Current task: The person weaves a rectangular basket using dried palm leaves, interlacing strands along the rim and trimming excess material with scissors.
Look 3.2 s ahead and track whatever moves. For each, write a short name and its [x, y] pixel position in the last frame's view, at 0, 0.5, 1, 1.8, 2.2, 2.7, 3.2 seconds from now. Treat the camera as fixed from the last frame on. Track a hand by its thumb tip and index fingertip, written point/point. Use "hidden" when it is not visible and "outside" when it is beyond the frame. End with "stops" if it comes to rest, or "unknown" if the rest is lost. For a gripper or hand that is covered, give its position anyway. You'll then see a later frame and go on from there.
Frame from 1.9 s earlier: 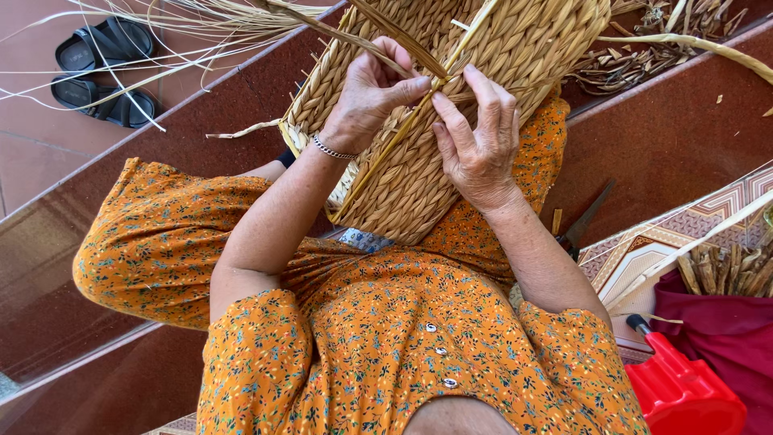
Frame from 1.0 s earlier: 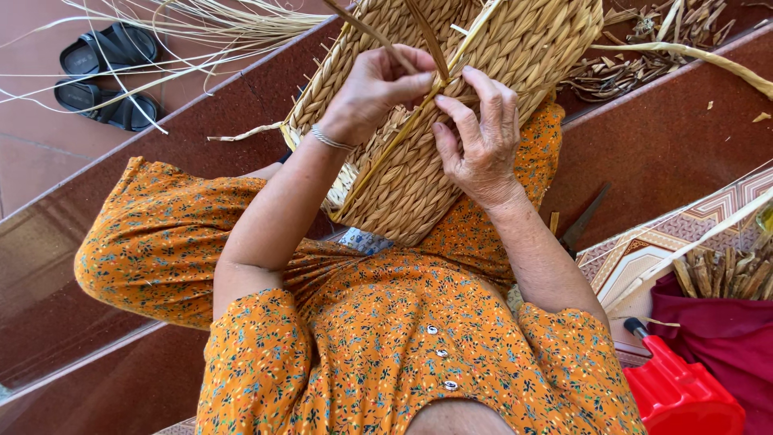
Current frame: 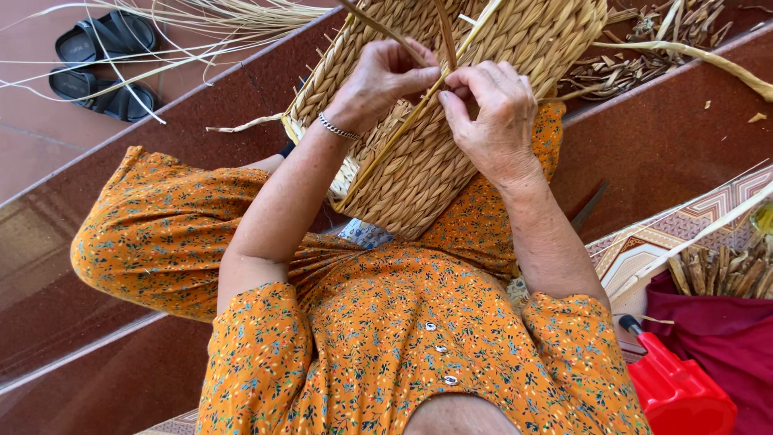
dried palm leaf weaving strand: [386, 31] [405, 29] [401, 36] [493, 136] [477, 182] [454, 142] [446, 143]
left hand: [435, 72]/[436, 66] [433, 75]/[434, 84] [435, 79]/[430, 79] [429, 106]/[420, 103] [417, 98]/[409, 49] [431, 92]/[424, 54] [425, 100]/[421, 94]
right hand: [444, 94]/[452, 87] [439, 97]/[445, 90] [445, 95]/[454, 83] [571, 186]/[575, 185] [551, 308]/[557, 308] [462, 160]/[471, 149] [450, 169]/[465, 192]

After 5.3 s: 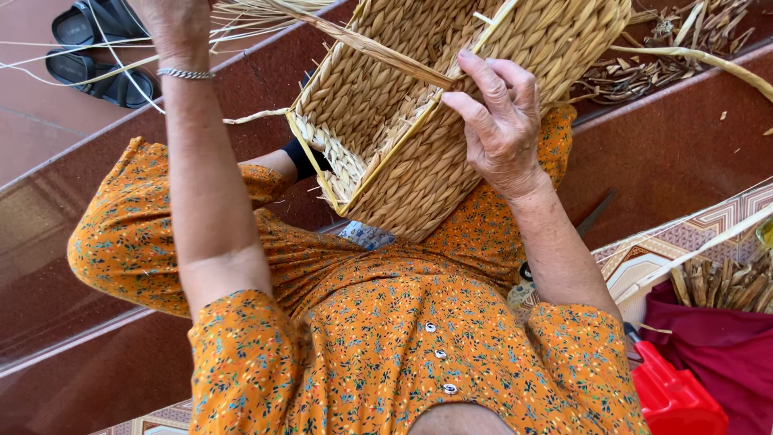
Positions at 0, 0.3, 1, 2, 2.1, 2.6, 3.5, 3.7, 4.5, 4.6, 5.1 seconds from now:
dried palm leaf weaving strand: hidden [358, 43] [371, 40] [366, 49] [372, 46] [398, 40] [395, 36] [397, 39] [470, 174] [462, 189] [448, 118]
right hand: [466, 102]/[451, 95] [455, 106]/[442, 98] [448, 114]/[422, 111] [461, 109]/[447, 97] [459, 107]/[448, 96] [460, 117]/[445, 98] [447, 92]/[463, 96] [459, 111]/[467, 119] [527, 284]/[535, 280] [519, 273]/[530, 253] [453, 123]/[455, 133]

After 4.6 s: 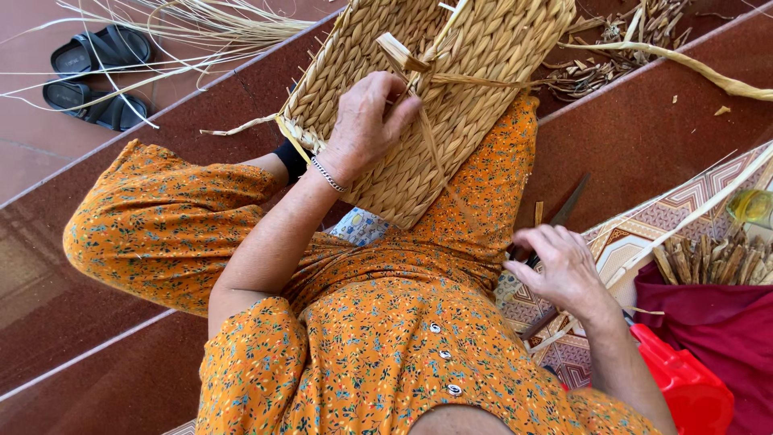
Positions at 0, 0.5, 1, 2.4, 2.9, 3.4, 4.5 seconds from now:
dried palm leaf weaving strand: [447, 181] [428, 115] [477, 174] [364, 60] [356, 57] [320, 51] [326, 53]
left hand: [410, 97]/[396, 92] [409, 104]/[401, 92] [410, 101]/[396, 101] [341, 37]/[352, 47] [313, 10]/[318, 27] outside/[209, 19] [385, 69]/[371, 58]
right hand: [510, 260]/[519, 239] [433, 119]/[436, 129] [495, 187]/[504, 209] [427, 103]/[412, 93] [432, 102]/[406, 90] [439, 108]/[412, 93] [439, 113]/[417, 93]

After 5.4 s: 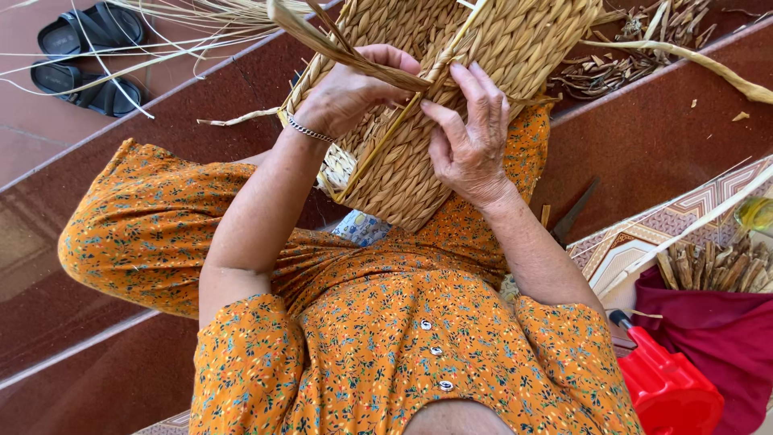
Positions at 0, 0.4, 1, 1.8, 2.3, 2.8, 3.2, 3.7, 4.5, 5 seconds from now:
dried palm leaf weaving strand: [332, 51] [334, 46] [354, 48] [454, 166] [458, 190] [435, 150] [436, 157] [415, 173] [348, 69] [349, 66]
left hand: [408, 90]/[412, 70] [413, 92]/[408, 68] [412, 91]/[418, 66] [408, 94]/[410, 72] [418, 104]/[418, 77] [423, 95]/[425, 66] [424, 99]/[418, 90] [415, 127]/[411, 103] [301, 32]/[298, 33] [325, 61]/[286, 8]
right hand: [440, 122]/[431, 102] [415, 105]/[430, 93] [417, 101]/[428, 98] [512, 247]/[516, 250] [514, 284]/[516, 276] [446, 158]/[453, 159] [440, 182]/[453, 194] [411, 217]/[426, 218] [418, 91]/[424, 81] [423, 119]/[419, 110]

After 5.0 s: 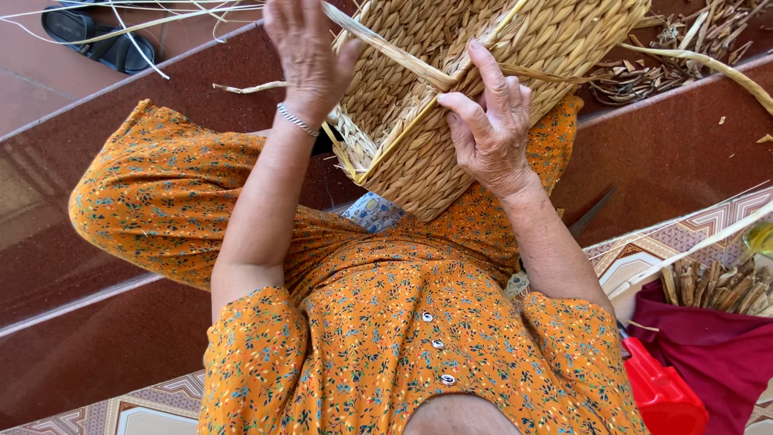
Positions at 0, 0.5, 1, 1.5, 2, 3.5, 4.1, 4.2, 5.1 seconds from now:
dried palm leaf weaving strand: [374, 41] [366, 37] [358, 33] [353, 41] [356, 44] [473, 184] [438, 140] [438, 141] [350, 60]
right hand: [445, 106]/[443, 96] [459, 109]/[440, 101] [456, 110]/[439, 98] [456, 109]/[441, 98] [455, 109]/[442, 102] [517, 271]/[523, 264] [436, 155]/[447, 166] [435, 162]/[448, 176] [439, 111]/[438, 108]

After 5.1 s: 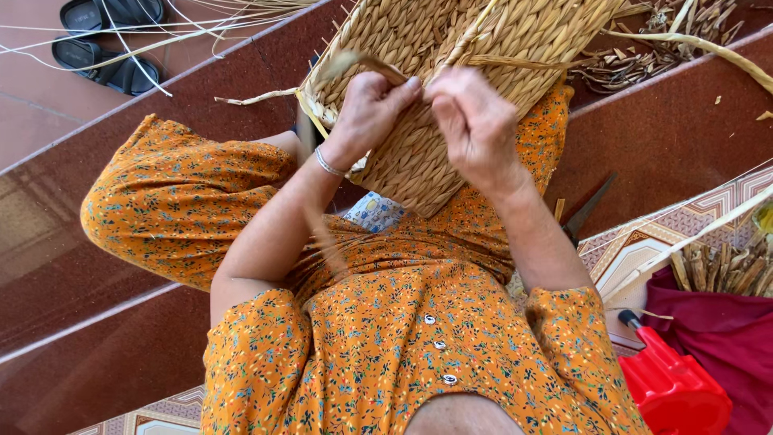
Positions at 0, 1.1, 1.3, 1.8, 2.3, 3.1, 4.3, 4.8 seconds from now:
dried palm leaf weaving strand: [338, 68] [359, 45] [344, 37] [356, 48] [362, 58] [376, 73] [439, 141] [432, 146]
left hand: [417, 86]/[414, 95] [291, 3]/[292, 15] [280, 1]/[309, 33] [386, 85]/[379, 79] [398, 103]/[399, 81] [399, 93]/[404, 91] [405, 105]/[418, 61] [412, 117]/[414, 80]
right hand: [424, 111]/[423, 107] [444, 108]/[418, 101] [443, 112]/[419, 103] [441, 114]/[420, 104] [441, 117]/[419, 106] [409, 117]/[419, 109] [472, 186]/[479, 159] [437, 166]/[455, 179]

